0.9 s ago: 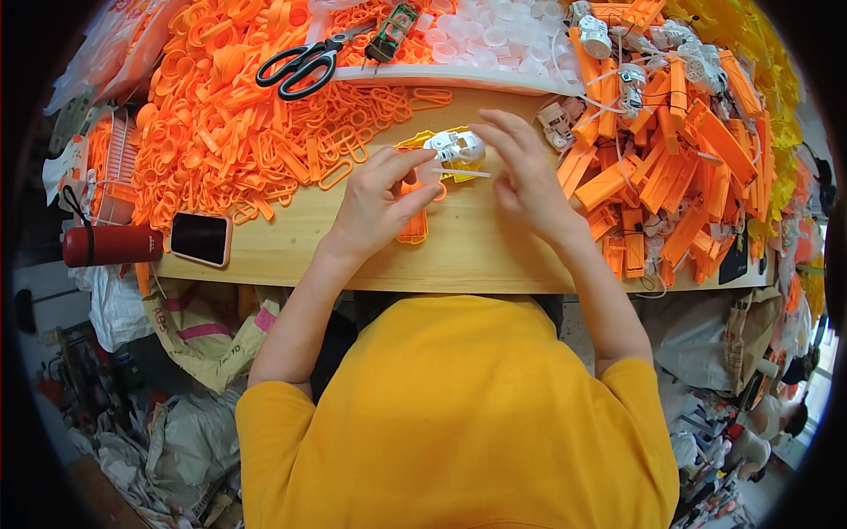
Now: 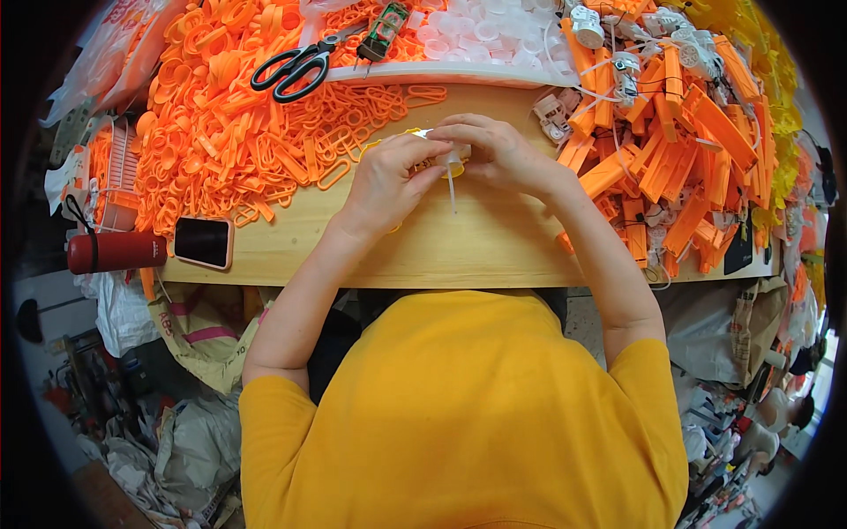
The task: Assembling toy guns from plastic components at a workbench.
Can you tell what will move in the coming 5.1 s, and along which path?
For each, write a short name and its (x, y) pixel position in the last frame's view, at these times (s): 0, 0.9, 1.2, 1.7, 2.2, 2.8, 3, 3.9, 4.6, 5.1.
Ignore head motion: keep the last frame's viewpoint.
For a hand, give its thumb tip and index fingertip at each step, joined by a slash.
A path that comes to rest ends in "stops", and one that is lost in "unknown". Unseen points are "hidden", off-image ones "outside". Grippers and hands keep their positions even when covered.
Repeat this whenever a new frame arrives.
yellow toy gun body with white mechanism and orange grip: (434, 153) (418, 148) (422, 161) (425, 162) (423, 163) (424, 162) (425, 160) (427, 166) (419, 174) (415, 180)
yellow toy gun shell half: hidden hidden hidden hidden hidden hidden hidden outside (436, 94) (423, 152)
left hand: (442, 169)/(446, 148) (442, 182)/(453, 171) (405, 170)/(408, 149) (420, 193)/(425, 168) (420, 195)/(428, 172) (431, 201)/(432, 175) (430, 197)/(432, 174) (440, 209)/(439, 179) (408, 135)/(385, 76) (414, 184)/(399, 133)
right hand: (463, 163)/(434, 133) (469, 167)/(437, 143) (465, 167)/(431, 144) (466, 177)/(430, 150) (465, 179)/(433, 153) (461, 184)/(431, 157) (469, 180)/(434, 155) outside (507, 115)/(488, 101) (509, 159)/(503, 147)

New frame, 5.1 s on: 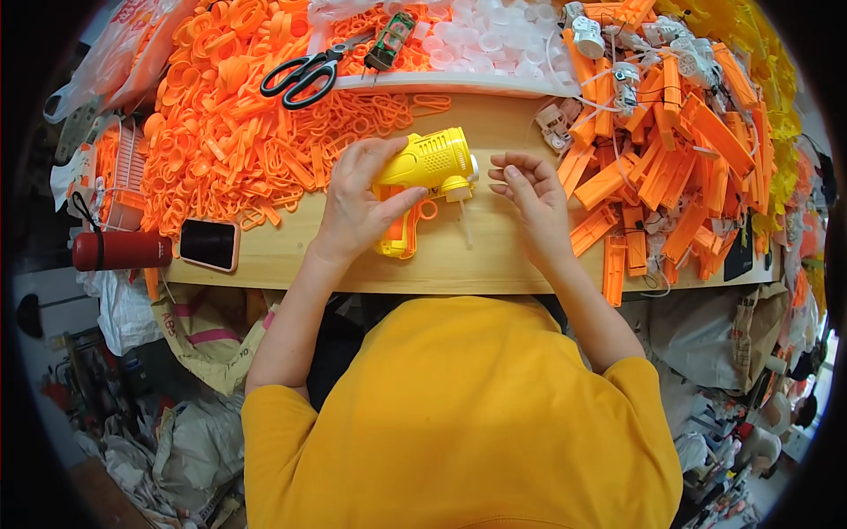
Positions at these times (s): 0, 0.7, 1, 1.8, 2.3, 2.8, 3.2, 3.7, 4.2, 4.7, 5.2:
yellow toy gun body with white mechanism and orange grip: (418, 188) (421, 192) (424, 193) (446, 186) (455, 195) (459, 200) (478, 150) (458, 196) (482, 203) (488, 207) (489, 195)
yellow toy gun shell half: (426, 160) (431, 171) (434, 172) (449, 202) (456, 208) (458, 213) (494, 147) (474, 197) (494, 207) (498, 211) (503, 201)
left hand: (418, 192)/(403, 142) (423, 201)/(409, 155) (424, 202)/(413, 155) (388, 166)/(396, 148) (384, 157)/(415, 154) (371, 156)/(422, 170) (429, 194)/(434, 159) (380, 143)/(381, 143) (417, 171)/(413, 150) (411, 166)/(410, 140) (432, 178)/(428, 167)
right hand: (510, 168)/(504, 156) (491, 176)/(484, 172) (490, 174)/(482, 172) (463, 208)/(485, 155) (469, 226)/(494, 165) (478, 229)/(505, 173) (534, 144)/(506, 143) (483, 213)/(448, 193) (471, 219)/(473, 178) (469, 223)/(484, 169) (506, 168)/(471, 169)

